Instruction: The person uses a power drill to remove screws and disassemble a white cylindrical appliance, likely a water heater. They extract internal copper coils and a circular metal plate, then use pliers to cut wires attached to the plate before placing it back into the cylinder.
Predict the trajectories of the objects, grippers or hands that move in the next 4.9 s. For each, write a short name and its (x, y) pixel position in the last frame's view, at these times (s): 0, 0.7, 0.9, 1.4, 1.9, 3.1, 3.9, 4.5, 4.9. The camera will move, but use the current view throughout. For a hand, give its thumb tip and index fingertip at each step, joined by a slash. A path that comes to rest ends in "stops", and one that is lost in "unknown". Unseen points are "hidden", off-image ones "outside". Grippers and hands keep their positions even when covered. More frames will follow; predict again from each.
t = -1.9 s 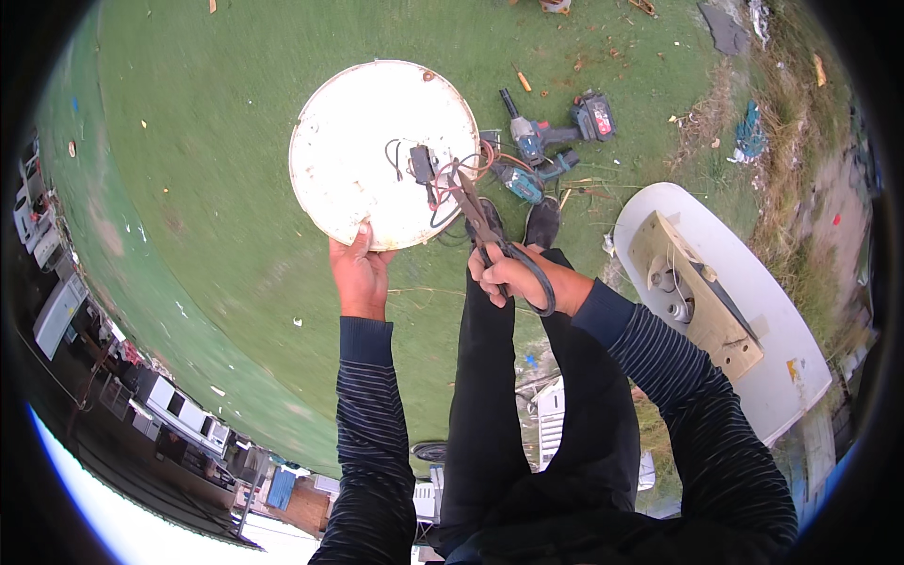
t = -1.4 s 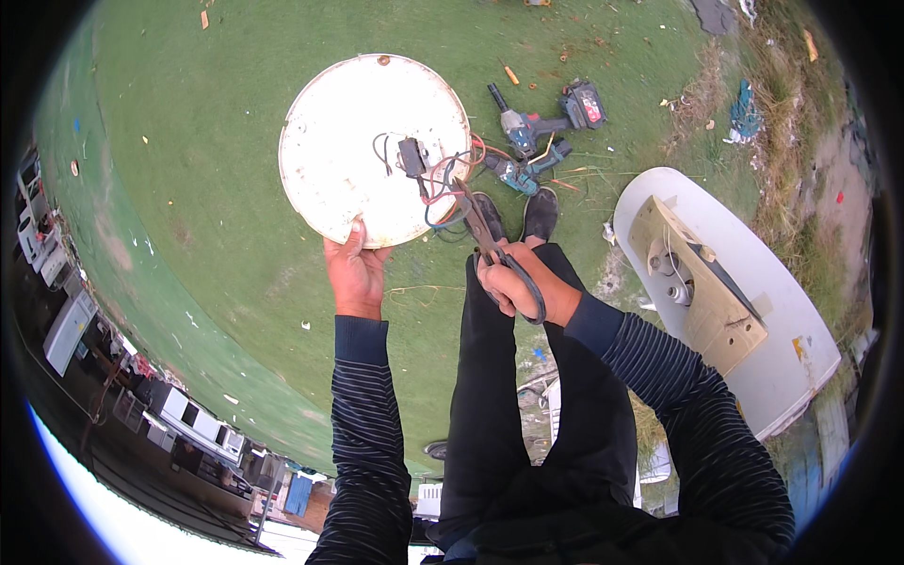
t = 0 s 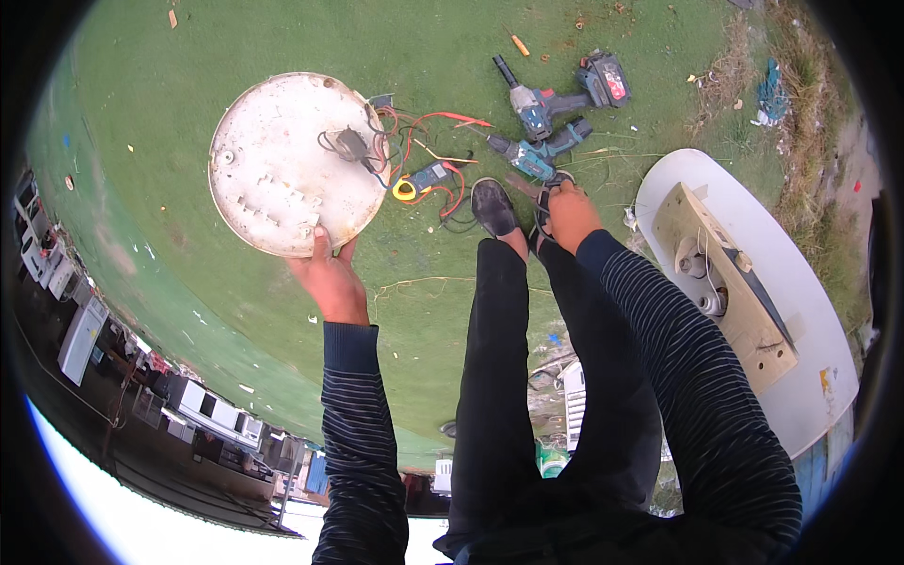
round white and cream lid: (299, 165) (396, 175) (396, 175) (419, 193) (435, 210) (435, 208) (436, 210) (437, 213) (429, 211)
large black-handled scissors: (540, 199) (516, 175) (516, 175) (516, 175) hidden hidden hidden hidden hidden
teal cordless drill: (537, 155) (537, 155) (537, 155) (533, 158) (537, 190) hidden (514, 191) stops
electrical component with wires and circuit board: (353, 144) (406, 159) (406, 159) (434, 178) stops
left hand: (321, 229)/(294, 217) (413, 214)/(418, 231) (361, 188)/(345, 186) (392, 171)/(374, 166) (408, 190)/(405, 177) (415, 184)/(412, 170) (413, 192)/(410, 175) (410, 196)/(408, 180) (406, 191)/(404, 175)
right hand: (547, 216)/(553, 199) (537, 80)/(539, 70) (554, 146)/(545, 130) (570, 165)/(544, 139) (522, 215)/(520, 200) unknown

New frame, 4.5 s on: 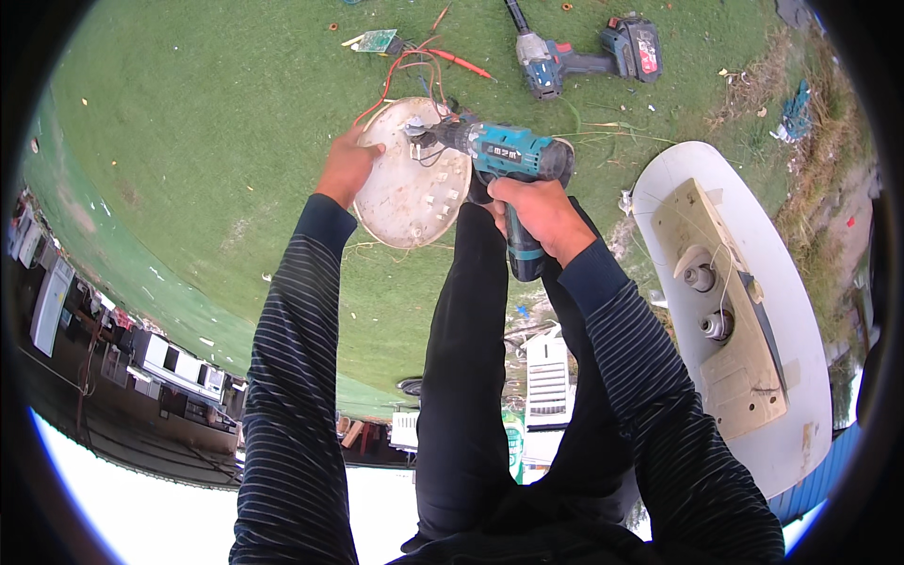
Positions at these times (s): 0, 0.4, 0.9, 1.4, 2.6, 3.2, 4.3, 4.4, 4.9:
round white and cream lid: (411, 172) (401, 170) (415, 167) (390, 172) (409, 237) (777, 527) (773, 507) (772, 484) (769, 483)
teal cordless drill: (516, 162) (521, 161) (538, 162) (534, 153) (562, 270) (593, 485) (603, 511) (601, 513) (627, 530)
electrical component with wires and circuit board: (420, 133) (417, 130) (412, 120) (455, 100) hidden hidden hidden hidden hidden
left hand: (379, 148)/(380, 128) (375, 142)/(375, 122) (367, 141)/(368, 125) (338, 158)/(327, 146) (305, 292)/(309, 253) unknown
right hand: (492, 185)/(494, 197) (493, 184)/(494, 193) (514, 191)/(504, 185) (524, 188)/(527, 184) (555, 324)/(583, 291) (579, 515)/(602, 484) (579, 536)/(591, 516) (578, 536)/(590, 517) (595, 549)/(624, 532)

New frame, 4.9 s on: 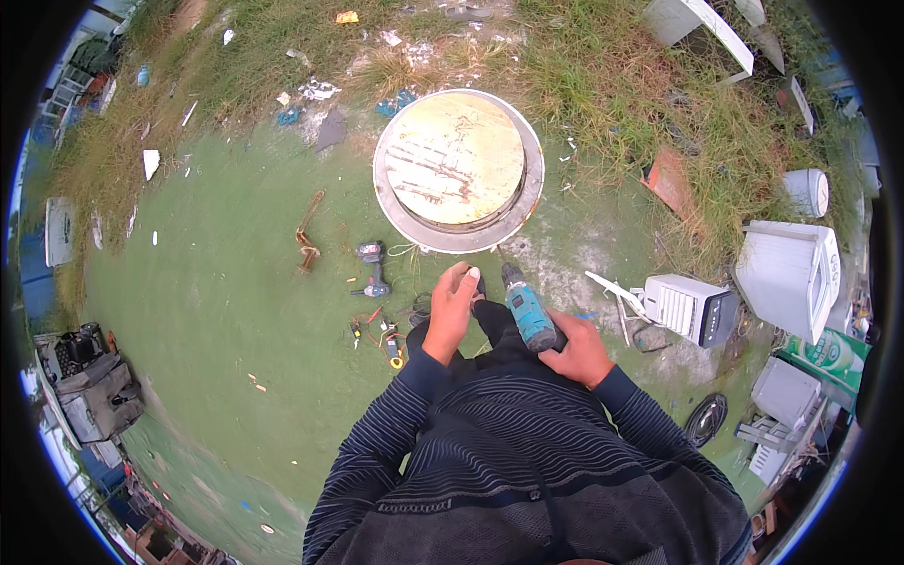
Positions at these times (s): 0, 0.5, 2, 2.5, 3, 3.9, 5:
round white and cream lid: (453, 158) (453, 158) (629, 122) (631, 137) (621, 142) (462, 163) (455, 168)
teal cordless drill: (530, 314) (461, 337) (408, 279) (405, 278) (404, 282) (417, 279) (414, 277)
left hand: (473, 272)/(473, 266) (421, 267)/(427, 263) (395, 203)/(375, 201) (396, 201)/(381, 199) (396, 202)/(379, 200) (401, 202)/(387, 200) (410, 201)/(390, 196)
right hand: (545, 353)/(548, 314) (515, 255)/(514, 231) (690, 163)/(684, 155) (694, 177)/(689, 170) (684, 176)/(678, 171) (509, 103)/(505, 105) (495, 172)/(512, 131)

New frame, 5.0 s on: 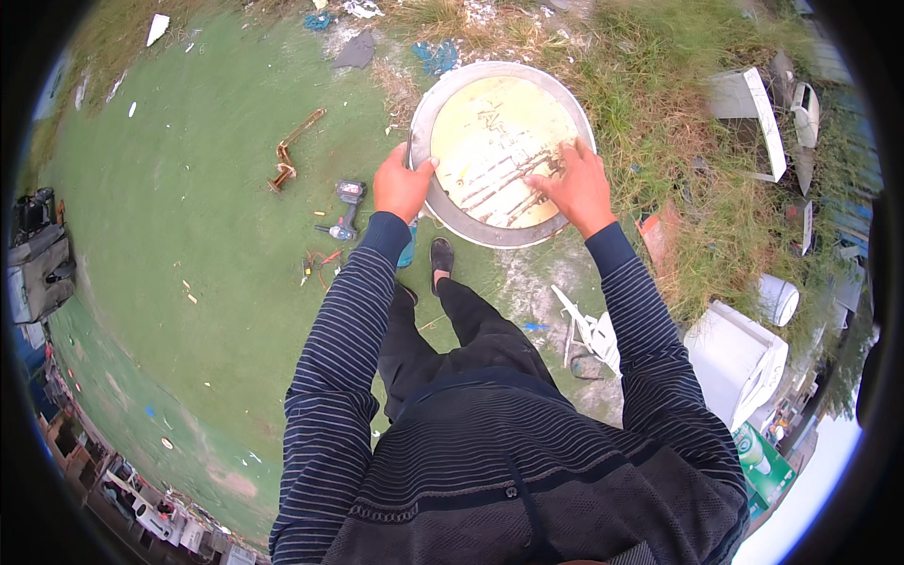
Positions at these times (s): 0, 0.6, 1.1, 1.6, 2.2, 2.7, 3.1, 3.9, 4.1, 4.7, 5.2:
round white and cream lid: (504, 151) (502, 152) (504, 144) (504, 148) (503, 148) (504, 151) (509, 151) (518, 155) (517, 149) (495, 141) (495, 132)
teal cordless drill: (407, 246) (408, 247) (404, 257) (405, 260) (410, 261) (409, 268) (406, 266) (408, 268) (403, 263) (391, 239) (388, 238)
left hand: (433, 163)/(410, 147) (438, 170)/(414, 147) (441, 172)/(413, 152) (435, 179)/(411, 159) (437, 184)/(410, 159) (447, 196)/(412, 160) (441, 190)/(417, 164) (436, 186)/(408, 161) (432, 179)/(412, 161) (425, 170)/(404, 145) (418, 167)/(404, 148)
right hand: (537, 170)/(570, 137) (575, 107)/(566, 136) (483, 201)/(498, 174) (484, 217)/(497, 181) (473, 219)/(486, 182) (506, 184)/(528, 155) (548, 157)/(569, 140) (532, 174)/(557, 149) (517, 192)/(525, 173) (503, 218)/(510, 204) (504, 216)/(507, 207)

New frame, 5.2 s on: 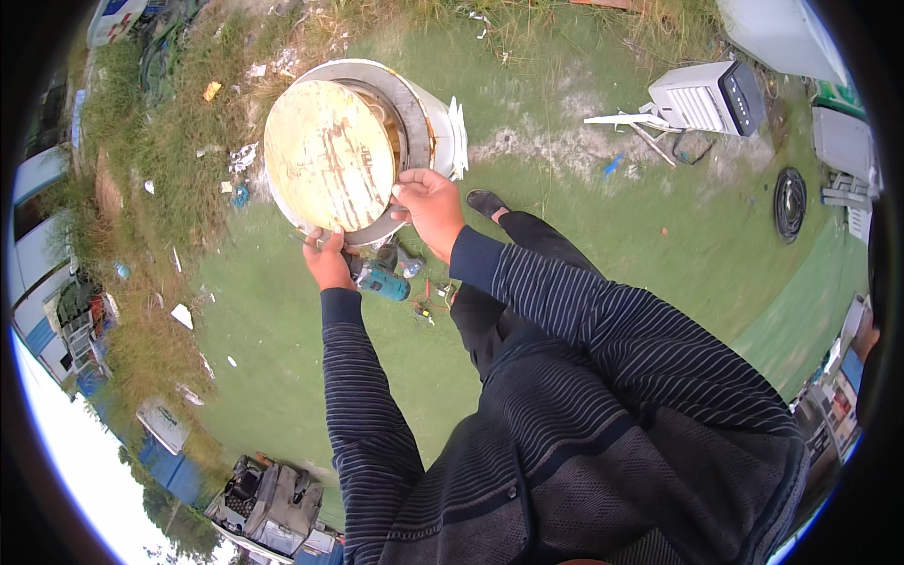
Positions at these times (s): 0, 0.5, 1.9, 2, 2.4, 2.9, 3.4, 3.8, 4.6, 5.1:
round white and cream lid: (329, 155) (334, 154) (312, 169) (319, 166) (315, 171) (307, 172) (307, 177) (314, 165) (320, 158) (338, 156)
teal cordless drill: (381, 280) (375, 280) (396, 267) (395, 265) (389, 270) (463, 264) (496, 166) (447, 163) (499, 98) (527, 110)
left hand: (337, 228)/(321, 227) (336, 229)/(318, 230) (326, 228)/(341, 231) (324, 229)/(339, 230) (318, 226)/(331, 225) (308, 225)/(318, 225) (307, 223)/(313, 209) (318, 214)/(321, 199) (322, 208)/(327, 196) (345, 206)/(356, 216)
right hand: (396, 191)/(396, 180) (414, 169)/(410, 175) (365, 94)/(363, 104) (390, 106)/(387, 110) (425, 271)/(383, 247) (477, 288)/(452, 256) (522, 206)/(485, 176) (478, 192)/(434, 165) (527, 135)/(516, 112) (533, 153)/(510, 115)

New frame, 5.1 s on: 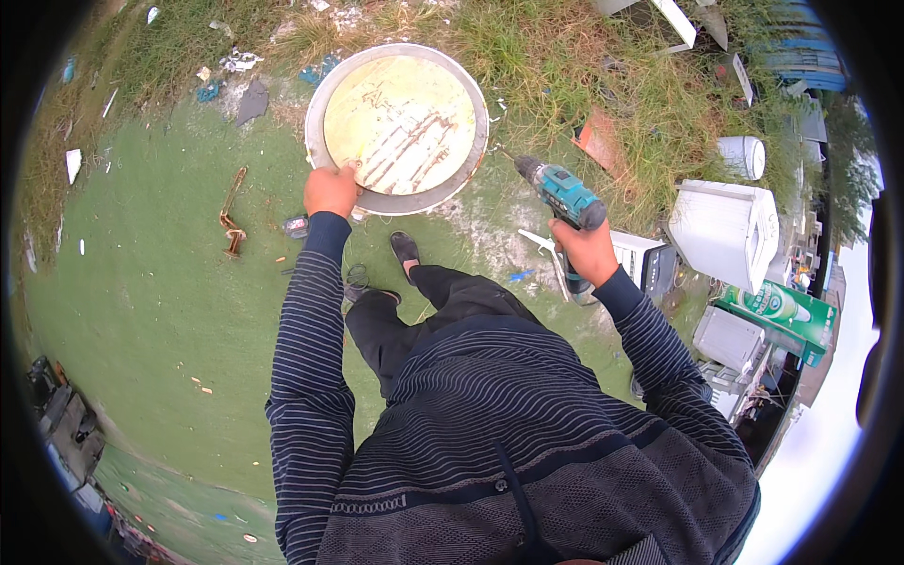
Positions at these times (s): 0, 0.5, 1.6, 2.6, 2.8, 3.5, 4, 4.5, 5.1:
teal cordless drill: (566, 196) (522, 173) (469, 87) (498, 83) (492, 84) (481, 83) (478, 92) (436, 72) (427, 172)
left hand: (349, 166)/(345, 182) (346, 189)/(338, 189) (369, 179)/(347, 177) (381, 185)/(364, 174) (383, 189)/(366, 177) (377, 180)/(345, 168) (363, 180)/(340, 156) (382, 181)/(346, 154) (380, 177)/(347, 151)
right hand: (552, 223)/(551, 192) (518, 193)/(523, 168) (459, 114)/(476, 108) (485, 109)/(491, 85) (477, 109)/(488, 88) (469, 108)/(485, 97) (466, 116)/(480, 102) (399, 92)/(411, 69) (397, 188)/(398, 159)

